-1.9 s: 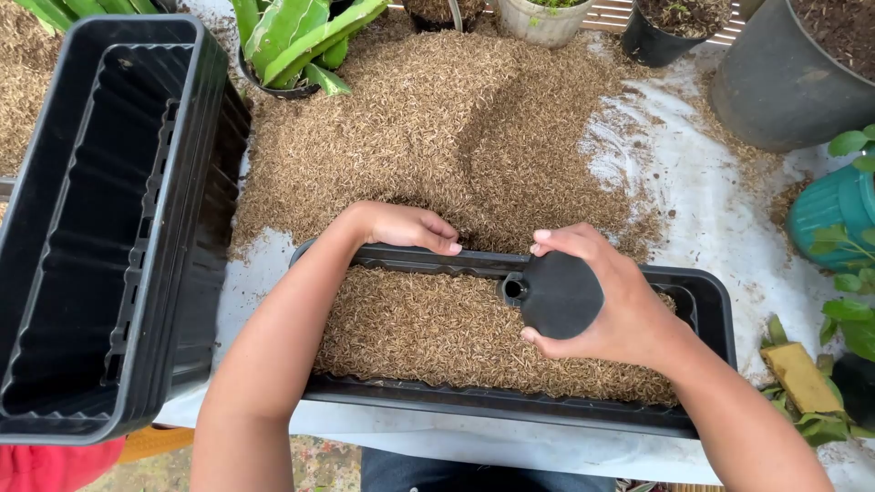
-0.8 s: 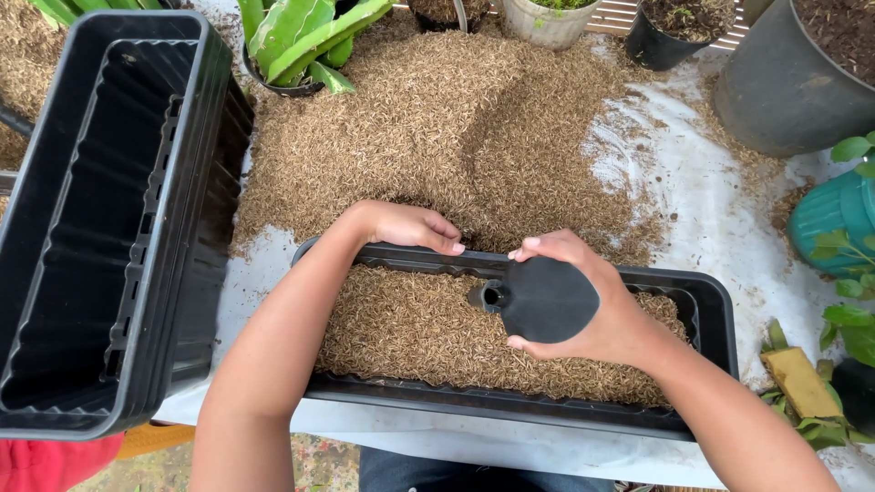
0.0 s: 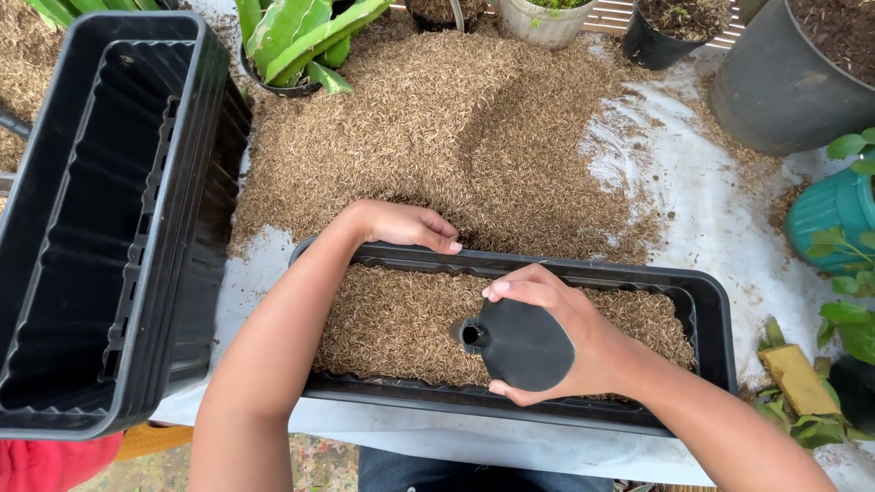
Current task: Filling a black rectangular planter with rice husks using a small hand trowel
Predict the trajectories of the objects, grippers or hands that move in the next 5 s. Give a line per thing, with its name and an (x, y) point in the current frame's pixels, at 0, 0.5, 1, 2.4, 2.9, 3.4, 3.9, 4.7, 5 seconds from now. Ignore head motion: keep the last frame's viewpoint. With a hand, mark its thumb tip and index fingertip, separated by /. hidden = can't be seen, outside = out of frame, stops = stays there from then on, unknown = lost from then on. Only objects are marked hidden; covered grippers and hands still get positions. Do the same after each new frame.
small black hand trowel: (515, 342) (509, 356) (519, 362) (538, 299) (520, 332) (534, 332) (542, 344) (546, 313) (552, 302)
right hand: (494, 388)/(496, 292) (492, 405)/(487, 301) (508, 415)/(486, 293) (509, 342)/(537, 237) (497, 382)/(503, 272) (517, 382)/(512, 261) (533, 396)/(507, 276) (528, 363)/(524, 250) (528, 348)/(539, 241)

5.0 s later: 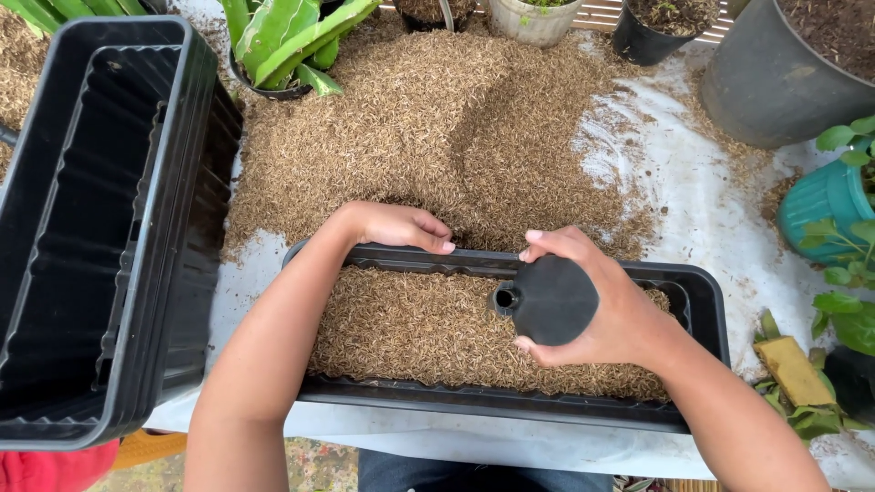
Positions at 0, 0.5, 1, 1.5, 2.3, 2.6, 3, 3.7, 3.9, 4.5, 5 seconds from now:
small black hand trowel: (544, 299) (551, 295) (555, 289) (551, 303) (549, 331) (547, 335) (549, 353) (553, 340) (554, 328) (552, 299) (584, 301)
right hand: (522, 346)/(530, 238) (525, 339)/(539, 238) (533, 339)/(541, 232) (527, 353)/(531, 244) (535, 379)/(516, 272) (536, 387)/(513, 277) (548, 409)/(506, 305) (544, 392)/(515, 285) (542, 379)/(522, 272) (531, 344)/(530, 244) (560, 343)/(573, 246)

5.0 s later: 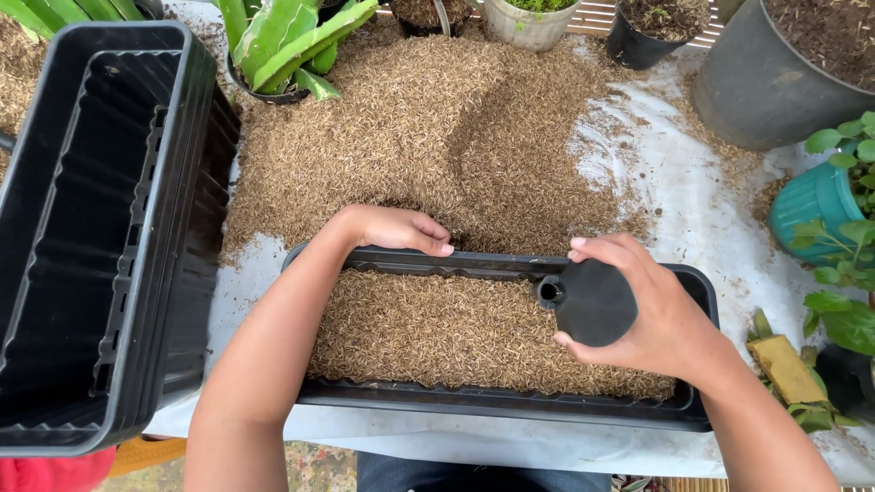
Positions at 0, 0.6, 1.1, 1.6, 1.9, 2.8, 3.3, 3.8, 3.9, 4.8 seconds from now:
small black hand trowel: (585, 301) (638, 299) (687, 297) (726, 309) (737, 311) (775, 365) (765, 417) (785, 462) (773, 458) (771, 395)
right hand: (562, 342)/(574, 247) (604, 335)/(637, 236) (640, 324)/(706, 237) (673, 325)/(757, 254) (686, 327)/(770, 257) (723, 372)/(823, 304) (717, 416)/(805, 370) outside/(809, 419) outside/(801, 420) (713, 398)/(775, 346)

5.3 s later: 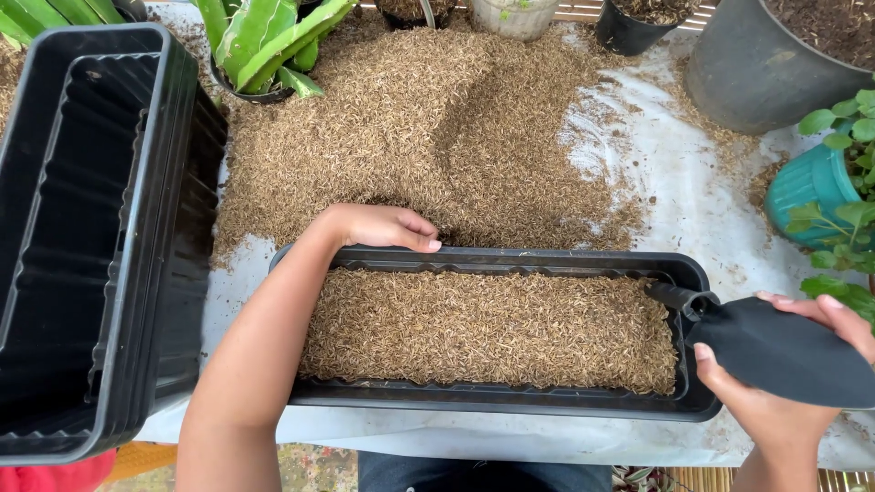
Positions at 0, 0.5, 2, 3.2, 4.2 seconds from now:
small black hand trowel: (760, 342) (771, 410) (756, 368) (760, 414) (747, 405)
right hand: (703, 346)/(817, 297) (718, 411)/(810, 359) (714, 375)/(825, 323) (718, 432)/(837, 358) (704, 422)/(815, 354)

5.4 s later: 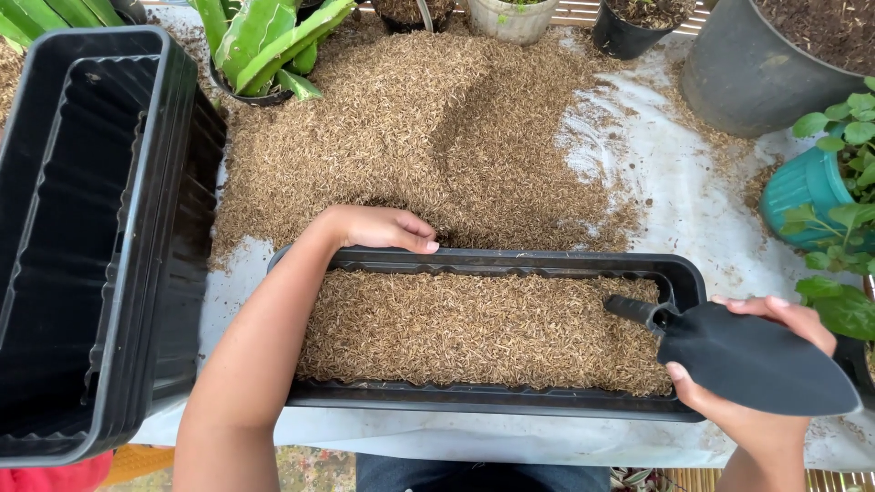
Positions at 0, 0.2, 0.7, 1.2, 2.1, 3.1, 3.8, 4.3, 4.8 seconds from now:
small black hand trowel: (730, 350) (732, 372) (739, 423) (727, 430) (699, 322) (724, 356) (694, 341) (666, 331) (660, 332)
right hand: (681, 365)/(777, 299) (682, 386)/(780, 312) (686, 437)/(782, 365) (677, 451)/(760, 372) (650, 345)/(737, 274) (669, 367)/(769, 304) (644, 360)/(731, 288) (616, 352)/(698, 282) (613, 353)/(697, 281)

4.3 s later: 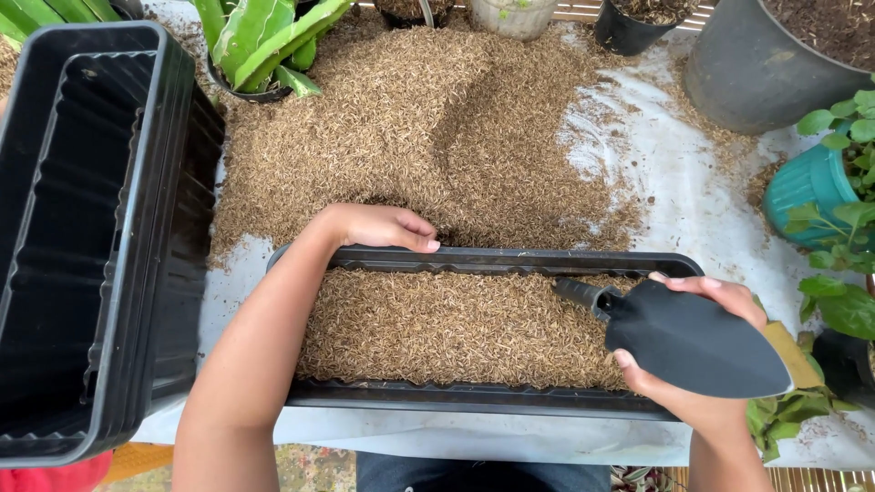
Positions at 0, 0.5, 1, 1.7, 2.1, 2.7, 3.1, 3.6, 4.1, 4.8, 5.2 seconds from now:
small black hand trowel: (670, 332) (664, 333) (673, 329) (722, 381) (710, 411) (692, 414) (676, 366) (647, 319) (619, 320) (657, 366) (657, 391)
right hand: (619, 353)/(703, 283) (616, 353)/(702, 282) (625, 350)/(714, 278) (667, 397)/(770, 307) (665, 429)/(754, 337) (641, 434)/(728, 340) (631, 390)/(706, 301) (601, 346)/(668, 259) (580, 352)/(641, 264) (603, 389)/(670, 295) (611, 412)/(677, 321)

